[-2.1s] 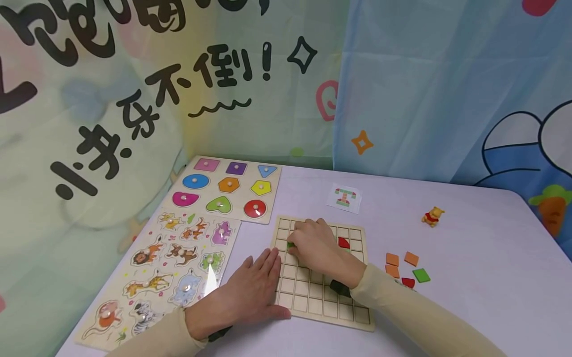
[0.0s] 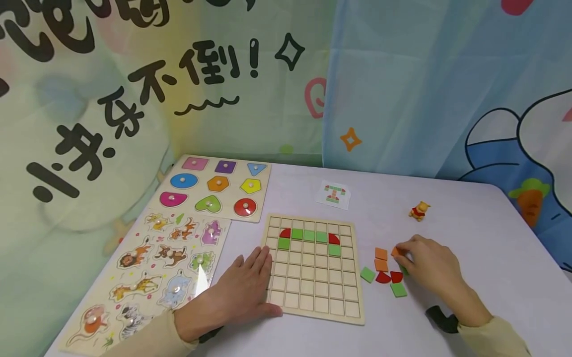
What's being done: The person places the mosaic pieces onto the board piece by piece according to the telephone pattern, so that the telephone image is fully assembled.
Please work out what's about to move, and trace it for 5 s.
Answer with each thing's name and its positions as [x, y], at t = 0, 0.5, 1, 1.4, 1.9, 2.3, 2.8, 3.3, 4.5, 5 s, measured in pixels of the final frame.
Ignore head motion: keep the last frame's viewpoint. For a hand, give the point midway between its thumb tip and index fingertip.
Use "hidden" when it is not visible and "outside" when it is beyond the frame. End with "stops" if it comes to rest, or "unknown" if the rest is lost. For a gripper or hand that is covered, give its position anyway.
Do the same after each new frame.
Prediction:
orange square tile: [397, 253] [393, 250] [340, 241] [312, 242] [308, 245] stops
right hand: [400, 255] [395, 253] [345, 244] [319, 246] [315, 248] [314, 247] [322, 245] [363, 241] [382, 252] [381, 250]

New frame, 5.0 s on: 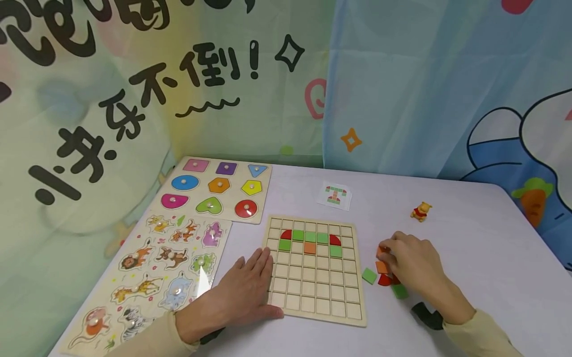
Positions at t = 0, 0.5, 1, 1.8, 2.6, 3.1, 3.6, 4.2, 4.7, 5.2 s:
orange square tile: [383, 249] [342, 243] [308, 252] [307, 258] stops
orange square tile: [382, 267] [382, 267] [382, 267] [382, 267] hidden hidden [382, 266] [380, 264] [367, 258] [323, 263]
right hand: [383, 251] [346, 245] [315, 256] [314, 259] [332, 252] [374, 256] [383, 267] [381, 266] [369, 259] [329, 265]

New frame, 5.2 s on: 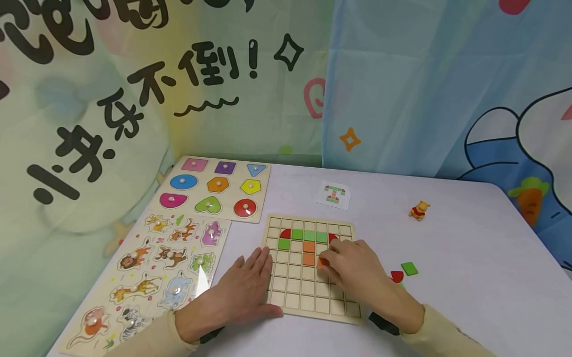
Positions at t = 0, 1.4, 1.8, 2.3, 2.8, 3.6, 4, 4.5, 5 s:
orange square tile: [323, 262] [307, 271] stops
red quarter-circle tile: [383, 280] [383, 280] [383, 280] [383, 280] [385, 279] [382, 272] [383, 271] [375, 265] [326, 268]
right hand: [328, 264] [315, 270] [341, 261] [385, 270] [384, 280] [388, 270] [384, 273] [378, 267] [332, 270]

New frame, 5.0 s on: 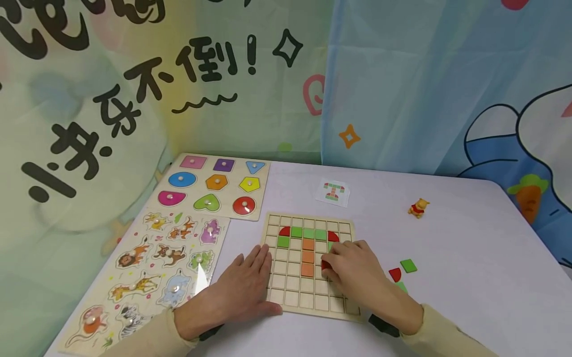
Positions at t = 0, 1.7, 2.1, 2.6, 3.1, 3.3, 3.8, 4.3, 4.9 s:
red quarter-circle tile: [395, 274] [395, 274] [395, 272] [388, 269] [384, 271] [385, 270] [382, 270] [366, 260] [301, 263]
right hand: [331, 268] [391, 271] [396, 277] [390, 271] [386, 271] [387, 271] [387, 273] [370, 263] [310, 264]

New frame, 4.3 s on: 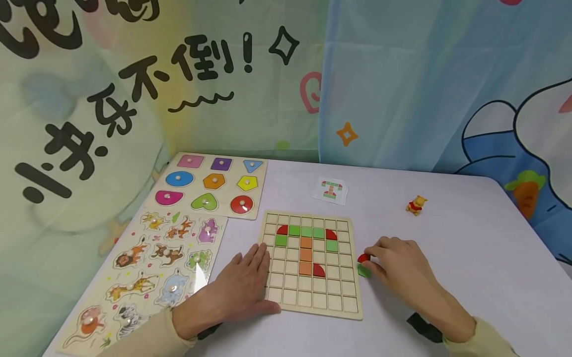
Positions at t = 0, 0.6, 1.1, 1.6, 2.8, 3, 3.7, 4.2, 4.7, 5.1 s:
red quarter-circle tile: [364, 258] [299, 261] [291, 268] stops
green square tile: hidden [406, 263] [406, 263] [406, 263] [406, 263] [405, 264] [393, 265] [331, 273] [289, 281] [286, 281]
right hand: [368, 261] [308, 263] [300, 267] [302, 269] [414, 268] [410, 267] [396, 266] [336, 273] [300, 279] [297, 281]

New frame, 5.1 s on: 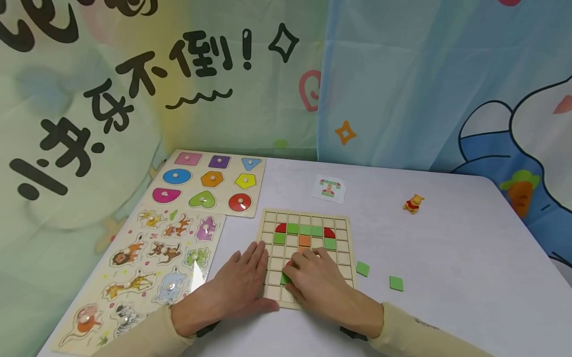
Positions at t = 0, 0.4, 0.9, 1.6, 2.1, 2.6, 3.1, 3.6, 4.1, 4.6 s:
green square tile: [363, 269] [363, 269] [363, 269] [362, 268] [361, 267] [362, 268] [354, 261] [308, 273] [304, 279] [302, 280]
right hand: [295, 278] [295, 279] [298, 278] [360, 258] [368, 267] [367, 267] [358, 261] [316, 273] [311, 280] [309, 280]

